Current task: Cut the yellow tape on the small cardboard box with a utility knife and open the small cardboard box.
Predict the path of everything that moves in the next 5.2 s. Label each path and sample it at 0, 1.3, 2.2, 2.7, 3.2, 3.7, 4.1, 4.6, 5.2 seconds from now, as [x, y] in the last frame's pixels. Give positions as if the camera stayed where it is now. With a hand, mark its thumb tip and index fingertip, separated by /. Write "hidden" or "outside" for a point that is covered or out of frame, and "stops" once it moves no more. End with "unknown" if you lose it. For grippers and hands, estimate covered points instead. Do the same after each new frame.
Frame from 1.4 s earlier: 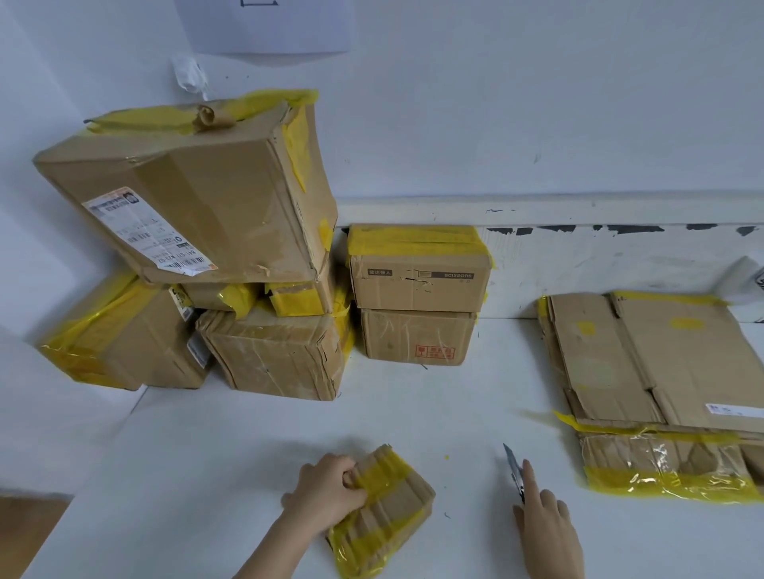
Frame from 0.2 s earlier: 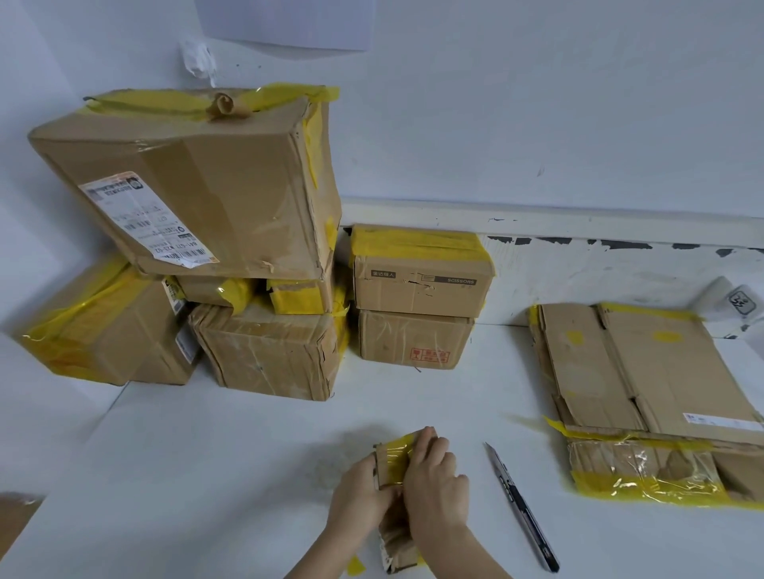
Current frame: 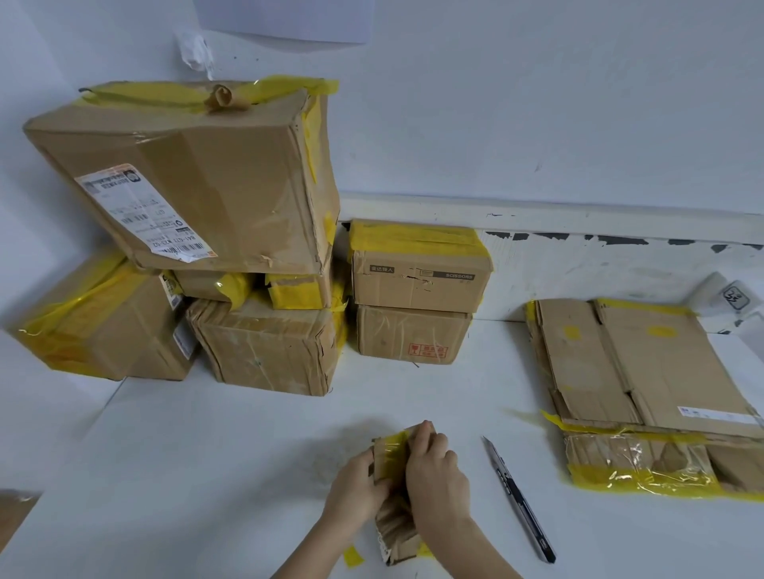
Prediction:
small crumpled cardboard box with white label: [400, 495] [406, 494] [413, 491] [422, 490] [415, 486] [382, 457] [388, 491] [390, 496] [401, 479]
left hand: [392, 479]/[402, 456] [352, 490]/[375, 463] [428, 530]/[417, 492] [416, 536]/[401, 471] [392, 524]/[377, 493] [334, 454]/[354, 460] [306, 452]/[313, 452] [403, 564]/[398, 500] [399, 570]/[405, 512]
right hand: [411, 503]/[440, 447] [436, 462]/[456, 456] [437, 464]/[418, 409] [428, 416]/[444, 427] [420, 411]/[439, 430] [406, 468]/[409, 405] [400, 453]/[401, 407] [434, 494]/[430, 464] [416, 424]/[424, 433]

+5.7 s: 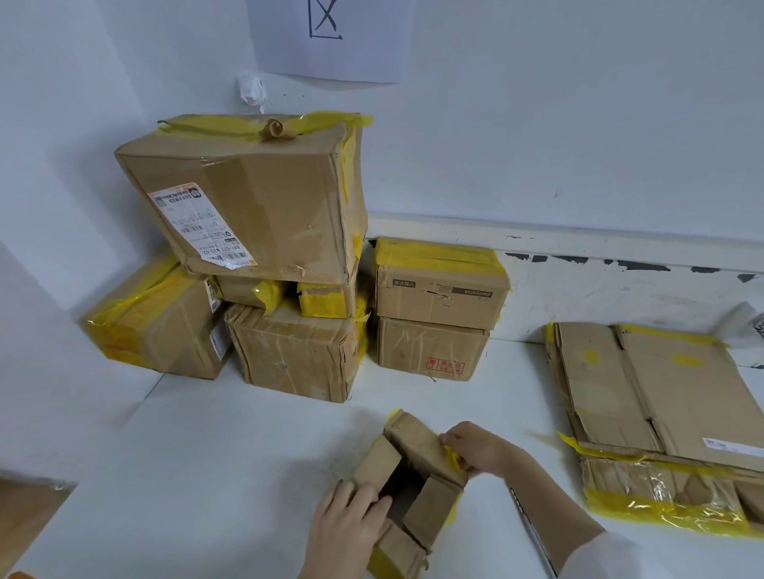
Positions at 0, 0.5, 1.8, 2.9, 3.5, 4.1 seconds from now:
small crumpled cardboard box with white label: [411, 495] [415, 501] [425, 501] [411, 463] [395, 425] [434, 425]
left hand: [371, 515]/[387, 523] [358, 498]/[378, 480] [365, 493]/[402, 470] [392, 445]/[391, 424] [358, 409]/[361, 405] [401, 442]/[363, 365]
right hand: [439, 433]/[453, 452] [469, 454]/[439, 464] [467, 515]/[473, 514] [470, 421]/[482, 409] [438, 419]/[443, 411] [481, 433]/[518, 388]

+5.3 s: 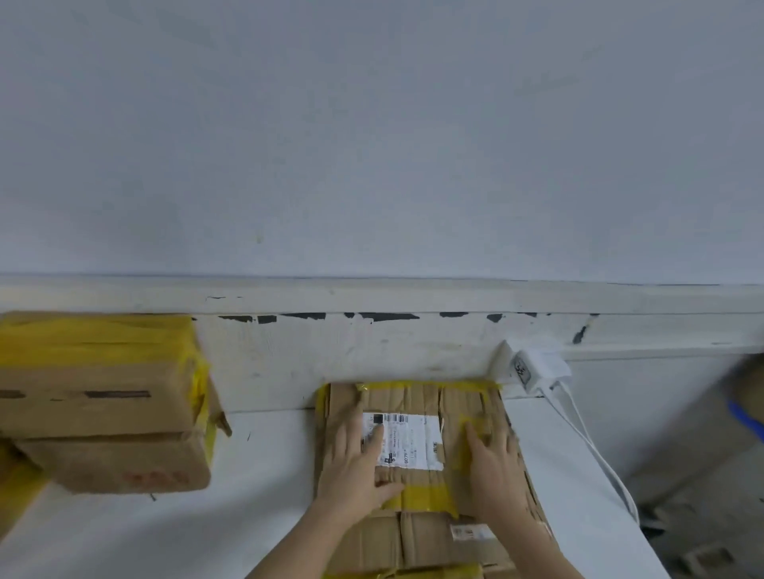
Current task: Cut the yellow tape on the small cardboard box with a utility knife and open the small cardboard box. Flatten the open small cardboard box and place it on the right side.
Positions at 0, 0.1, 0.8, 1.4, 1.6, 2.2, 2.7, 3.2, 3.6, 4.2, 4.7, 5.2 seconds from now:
oblong cardboard box with yellow tape and dark stripe: [101, 374] [101, 374] [101, 374] [96, 372] [109, 373] [8, 542] outside outside outside outside outside outside
left hand: [404, 475]/[379, 410] [403, 464]/[382, 404] [333, 482]/[326, 451] [11, 342]/outside [12, 345]/[0, 325] outside outside outside outside outside outside outside
right hand: [472, 450]/[475, 420] [450, 439]/[464, 406] [413, 431]/[428, 395] [160, 345]/[185, 340] [172, 349]/[208, 334] [164, 427]/[148, 431] outside outside/[4, 544] outside outside/[105, 558] outside outside

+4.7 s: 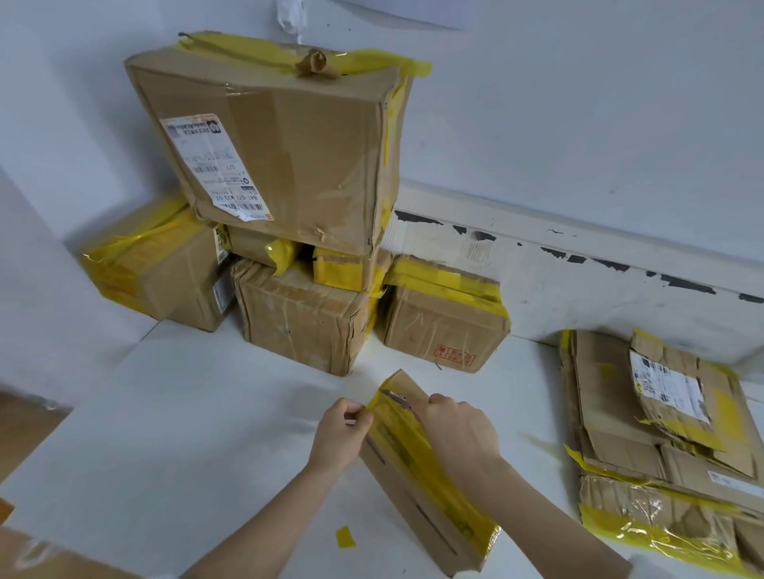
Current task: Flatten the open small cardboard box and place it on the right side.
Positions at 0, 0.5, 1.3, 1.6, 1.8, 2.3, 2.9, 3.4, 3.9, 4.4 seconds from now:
utility knife: [402, 402] [412, 409] [511, 483] [522, 524] [548, 551] [645, 487] [595, 424] [598, 458] [612, 497] [585, 509]
oblong cardboard box with yellow tape and dark stripe: [424, 475] [421, 475] [428, 477] [433, 475] [433, 473] [393, 447] [395, 446] [394, 446] [392, 447] [371, 450]
left hand: [368, 411]/[366, 410] [369, 408]/[383, 405] [426, 412]/[443, 381] [424, 414]/[441, 382] [423, 414]/[439, 381] [380, 421]/[379, 398] [399, 422]/[384, 401] [402, 421]/[383, 396] [400, 420]/[386, 395] [363, 439]/[311, 391]
right hand: [448, 417]/[419, 395] [437, 422]/[410, 391] [491, 484]/[452, 442] outside outside [549, 480]/[534, 469] [501, 440]/[497, 464] [508, 473]/[491, 466] [528, 508]/[512, 508] [453, 459]/[453, 480]

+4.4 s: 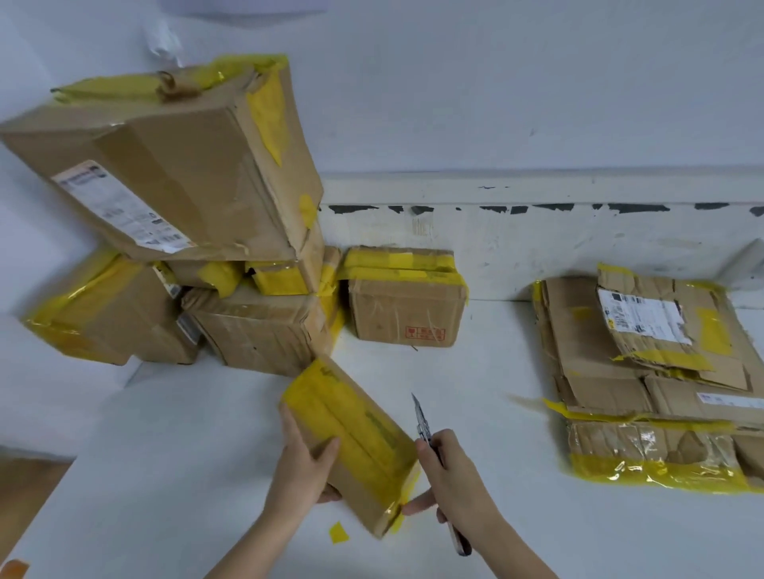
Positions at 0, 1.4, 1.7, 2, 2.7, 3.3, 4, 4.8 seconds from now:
utility knife: [436, 466] [447, 416] [444, 418] [450, 446] [502, 473] [497, 444] [533, 531] [533, 531]
oblong cardboard box with yellow tape and dark stripe: [351, 444] [356, 441] [356, 440] [357, 442] [355, 443] [421, 465] [420, 462] [436, 458]
left hand: [336, 435]/[279, 399] [359, 420]/[366, 404] [361, 420]/[366, 403] [362, 419]/[365, 403] [368, 415]/[370, 395] [413, 444]/[377, 396] [411, 449]/[398, 428] [406, 450]/[364, 417]
right hand: [419, 436]/[424, 457] [456, 425]/[455, 446] [450, 424]/[459, 447] [455, 454]/[466, 476] [492, 480]/[486, 487] [515, 470]/[519, 426] [406, 453]/[438, 391] [475, 448]/[463, 429]

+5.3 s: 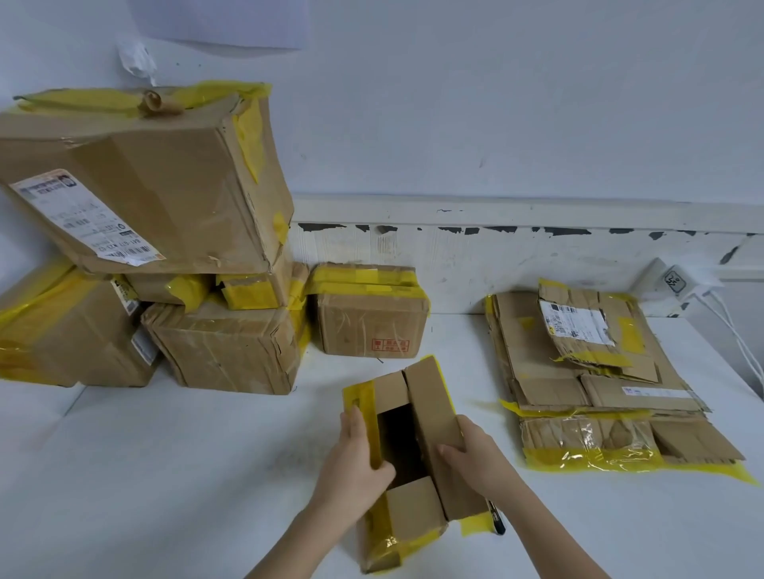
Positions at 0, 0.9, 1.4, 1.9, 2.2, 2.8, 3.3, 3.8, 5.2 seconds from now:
utility knife: [497, 521] [466, 450] [443, 431] [438, 431] [438, 432] [447, 454] [443, 478] [462, 456] [490, 516]
oblong cardboard box with yellow tape and dark stripe: [406, 460] [360, 480] [364, 491] [369, 493] [368, 495] [368, 497] [367, 496] [350, 459] [370, 457]
left hand: [385, 451]/[350, 392] [335, 495]/[368, 435] [327, 468]/[348, 444] [335, 464]/[356, 442] [335, 462]/[355, 440] [335, 463]/[356, 444] [328, 469]/[358, 444] [311, 426]/[338, 408] [358, 528]/[360, 488]
right hand: [438, 440]/[443, 435] [467, 456]/[481, 462] [451, 436]/[443, 442] [444, 433]/[464, 461] [446, 433]/[469, 459] [455, 462]/[463, 474] [453, 481]/[457, 488] [471, 474]/[471, 436] [394, 439]/[382, 425]

